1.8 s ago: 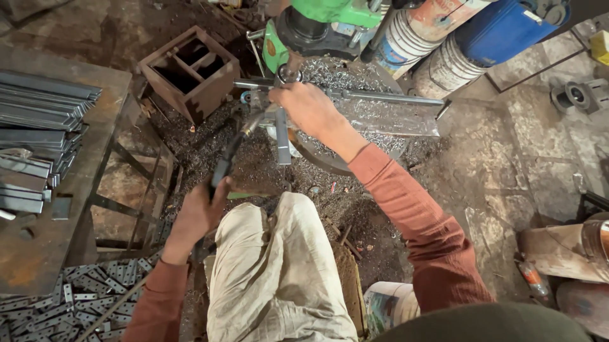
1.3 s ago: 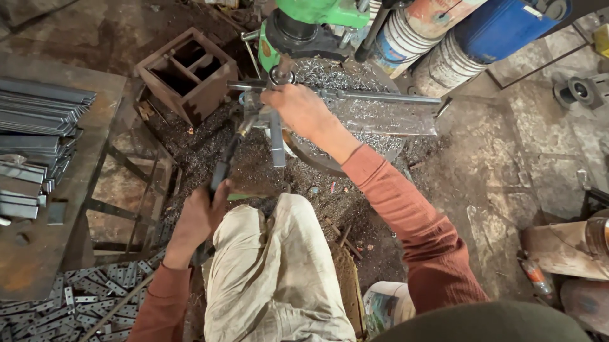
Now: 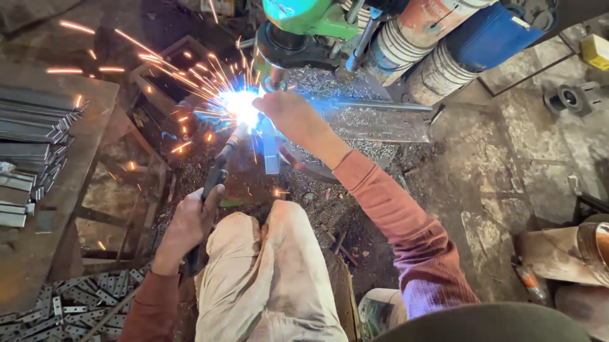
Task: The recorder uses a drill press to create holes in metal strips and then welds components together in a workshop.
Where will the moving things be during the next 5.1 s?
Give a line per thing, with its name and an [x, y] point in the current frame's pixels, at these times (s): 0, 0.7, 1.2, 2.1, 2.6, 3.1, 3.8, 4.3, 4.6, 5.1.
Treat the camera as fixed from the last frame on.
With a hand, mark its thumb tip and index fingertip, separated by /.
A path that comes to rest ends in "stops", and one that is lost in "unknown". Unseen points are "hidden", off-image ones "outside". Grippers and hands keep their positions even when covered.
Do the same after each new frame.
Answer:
black MIG welding torch: [218, 171] [214, 168] [204, 180] [202, 185] [204, 184] [213, 176] [223, 173] [228, 173] stops
left hand: [221, 187]/[213, 208] [216, 191]/[210, 196] [207, 197]/[210, 203] [203, 199]/[204, 211] [206, 195]/[206, 197] [215, 189]/[212, 208] [227, 186]/[214, 210] [234, 185]/[228, 204] stops
right hand: [268, 110]/[259, 107] [268, 109]/[253, 98] [266, 112]/[253, 104] [273, 124]/[258, 114] [280, 129]/[265, 117] [282, 129]/[266, 115] [283, 130]/[273, 121] [280, 128]/[273, 122] [281, 135]/[269, 121] [276, 126]/[267, 119]

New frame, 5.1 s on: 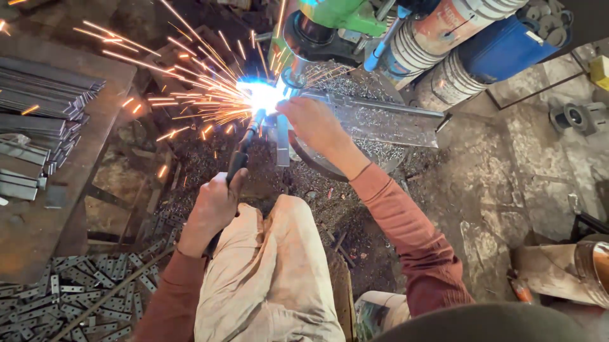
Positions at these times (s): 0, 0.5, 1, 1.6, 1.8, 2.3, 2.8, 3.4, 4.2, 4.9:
black MIG welding torch: [239, 160] [238, 159] [234, 161] [229, 172] [226, 177] [222, 179] [223, 180] [229, 177] [239, 178] [222, 172]
left hand: [246, 171]/[235, 191] [245, 170]/[235, 193] [239, 170]/[230, 194] [232, 189]/[228, 193] [229, 191]/[228, 192] [225, 194]/[224, 202] [227, 194]/[223, 211] [233, 190]/[227, 210] [245, 191]/[232, 201] [222, 186]/[209, 214]
right hand: [287, 117]/[278, 110] [288, 119]/[277, 109] [287, 124]/[276, 111] [286, 121]/[285, 118] [288, 126]/[280, 116] [291, 140]/[283, 124] [301, 133]/[292, 119] [299, 139]/[285, 120] stops

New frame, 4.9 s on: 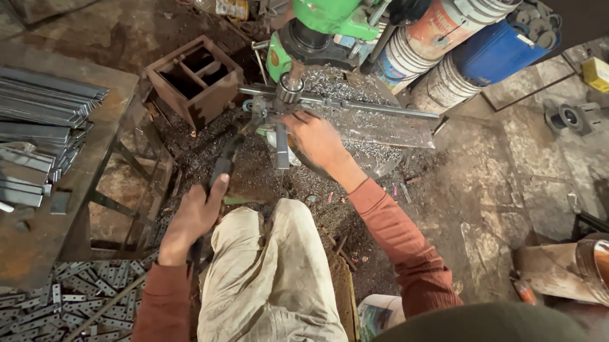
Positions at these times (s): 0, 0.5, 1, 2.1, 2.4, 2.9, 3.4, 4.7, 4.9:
black MIG welding torch: [223, 166] [206, 145] [204, 130] [227, 106] [221, 92] [224, 122] [232, 126] [242, 124] [243, 117]
short flat metal strip: hidden [273, 130] [192, 167] [178, 151] [131, 135] [201, 123] [217, 124] [225, 122] [224, 120]
left hand: [223, 179]/[210, 207] [212, 173]/[200, 160] [183, 161]/[204, 166] [174, 139]/[191, 154] [138, 138]/[152, 152] [218, 126]/[220, 134] [229, 126]/[235, 133] [240, 122]/[244, 126] [239, 118]/[242, 126]
right hand: [294, 133]/[280, 115] [294, 151]/[296, 146] [236, 179]/[239, 149] [212, 113]/[231, 108] [210, 109]/[234, 97] [205, 137]/[224, 139] [215, 135]/[230, 152] [232, 149]/[245, 161] [230, 133]/[237, 154]

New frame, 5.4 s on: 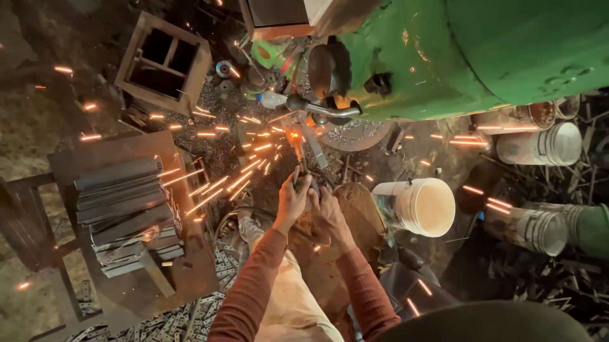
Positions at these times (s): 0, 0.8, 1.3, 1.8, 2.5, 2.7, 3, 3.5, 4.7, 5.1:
black MIG welding torch: [306, 171] [308, 172] [313, 175] [313, 176] [313, 180] [312, 179] [318, 186] [296, 208] [281, 199] [294, 181]
short flat metal strip: [295, 178] [298, 178] [301, 181] [303, 183] [277, 216] [256, 247] [225, 293] [211, 306] [227, 284] [227, 292]
left hand: [309, 176]/[309, 176] [312, 177]/[310, 175] [311, 178]/[311, 174] [312, 177]/[313, 173] [285, 212]/[283, 211] [265, 243]/[266, 242] [234, 288]/[229, 286] [222, 300]/[225, 300] [235, 279]/[240, 280] [235, 287]/[234, 287]
right hand: [311, 191]/[316, 196] [313, 191]/[317, 194] [315, 191]/[317, 189] [318, 191]/[321, 189] [324, 203]/[316, 186] [324, 203]/[316, 186] [319, 199]/[328, 191] [300, 223]/[306, 215] [286, 222]/[290, 204] [295, 197]/[301, 189]

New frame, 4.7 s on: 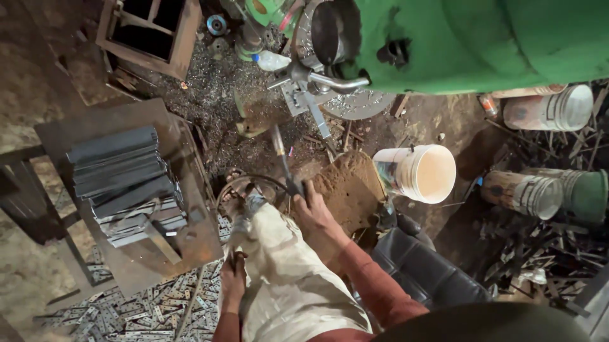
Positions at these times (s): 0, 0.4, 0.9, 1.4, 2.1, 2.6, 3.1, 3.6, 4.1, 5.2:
black MIG welding torch: [290, 179] [303, 160] [304, 150] [304, 151] [304, 146] [307, 145] [309, 144] [310, 144] [310, 143] [315, 142]
right hand: [296, 203]/[300, 184] [305, 176]/[309, 167] [304, 164]/[311, 167] [306, 174]/[309, 159] [304, 160]/[315, 160] [311, 170]/[313, 154] [318, 167]/[318, 153] [320, 166]/[318, 151] [313, 154]/[316, 161] [318, 152]/[322, 159]

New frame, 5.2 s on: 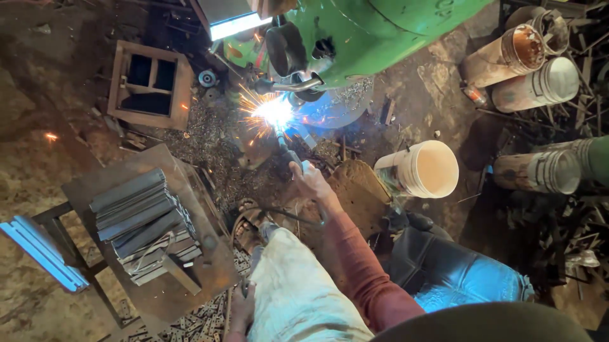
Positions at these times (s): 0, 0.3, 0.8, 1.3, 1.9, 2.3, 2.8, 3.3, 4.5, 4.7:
black MIG welding torch: [289, 155] [289, 156] [288, 164] [284, 164] [284, 197] [274, 227] [263, 227] [278, 228] [323, 221] [331, 213]
short flat metal strip: [245, 288] [243, 287] [236, 292] [231, 293] [224, 291] [221, 289] [225, 281] [262, 256] [291, 230] [298, 228]
left hand: [253, 282]/[251, 281] [251, 284]/[246, 284] [244, 287]/[242, 286] [239, 286]/[237, 286] [227, 281]/[234, 281] [230, 277]/[234, 279] [228, 271]/[233, 266] [261, 247]/[267, 242] [295, 228]/[288, 221] [304, 229]/[294, 225]
right hand: [292, 163]/[301, 169] [294, 171]/[293, 164] [292, 179]/[290, 168] [293, 180]/[288, 168] [283, 212]/[290, 196] [287, 238]/[276, 219] [278, 220]/[261, 210] [295, 221]/[272, 210] [321, 225]/[311, 207] [316, 217]/[312, 203]

